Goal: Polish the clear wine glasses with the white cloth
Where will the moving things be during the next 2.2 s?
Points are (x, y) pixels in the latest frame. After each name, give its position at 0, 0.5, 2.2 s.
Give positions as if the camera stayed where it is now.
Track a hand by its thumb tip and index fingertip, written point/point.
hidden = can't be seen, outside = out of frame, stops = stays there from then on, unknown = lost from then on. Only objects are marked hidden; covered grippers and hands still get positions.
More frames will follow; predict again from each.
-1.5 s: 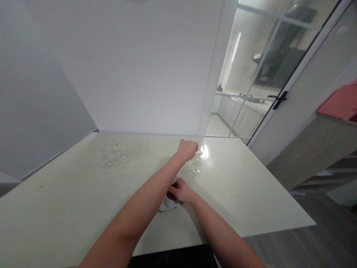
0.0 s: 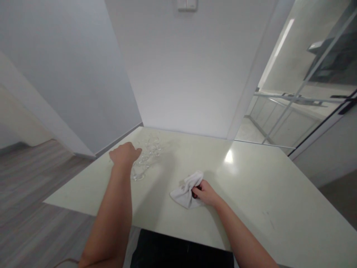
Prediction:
white cloth: (186, 191) (187, 191) (207, 170)
left hand: (140, 150)/(133, 151) (142, 146)/(134, 148) (209, 184)/(208, 176)
right hand: (192, 190)/(191, 191) (192, 190)/(191, 190) (212, 168)/(207, 167)

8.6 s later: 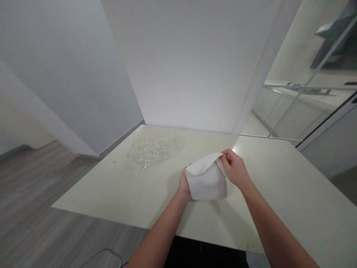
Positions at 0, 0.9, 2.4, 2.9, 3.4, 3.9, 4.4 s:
white cloth: (206, 179) (211, 168) hidden (220, 175) (218, 177) (215, 181) (211, 175)
clear wine glass: hidden hidden (210, 163) (209, 168) (206, 168) (203, 171) (203, 168)
left hand: (199, 168)/(207, 174) (222, 201)/(225, 177) (212, 172)/(212, 154) (206, 166)/(203, 171) (201, 163)/(200, 167) (206, 169)/(203, 167) (200, 161)/(197, 166)

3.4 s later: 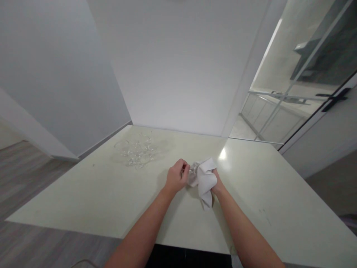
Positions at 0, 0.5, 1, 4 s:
white cloth: (205, 181) (202, 184) (198, 178) (203, 191)
left hand: (188, 167)/(188, 170) (193, 173)/(191, 170) (187, 164)/(185, 169) (180, 161)/(181, 168)
right hand: (201, 170)/(202, 167) (200, 168)/(201, 166) (192, 179)/(195, 166) (196, 179)/(194, 179)

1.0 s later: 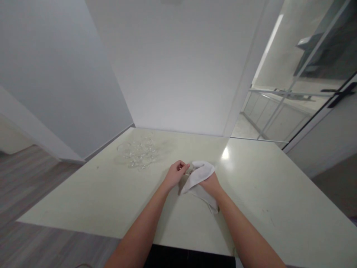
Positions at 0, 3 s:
white cloth: (199, 179) (204, 192)
clear wine glass: (191, 172) (197, 177)
left hand: (188, 165)/(186, 170) (181, 162)/(182, 169)
right hand: (193, 179)/(196, 166) (197, 180)/(195, 179)

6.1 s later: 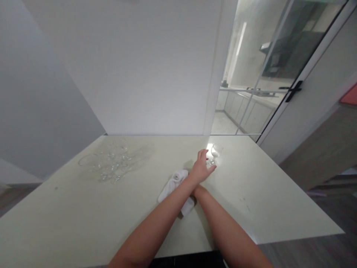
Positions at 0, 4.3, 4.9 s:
white cloth: (175, 189) hidden (185, 180)
left hand: (216, 167)/(210, 151) (177, 175)/(175, 167) (181, 178)/(184, 171)

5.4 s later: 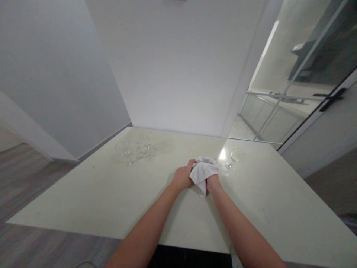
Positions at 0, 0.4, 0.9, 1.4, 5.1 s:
white cloth: (203, 173) (206, 172) (197, 191) (203, 191) hidden
clear wine glass: (201, 166) (200, 171) (196, 172) (195, 170) (194, 157)
left hand: (198, 175)/(197, 164) (196, 169)/(199, 169) (195, 168)/(198, 162) (191, 167)/(197, 160) (208, 164)/(201, 154)
right hand: (202, 166)/(203, 161) (207, 163)/(204, 164) (190, 178)/(188, 175) (191, 180)/(190, 179) unknown

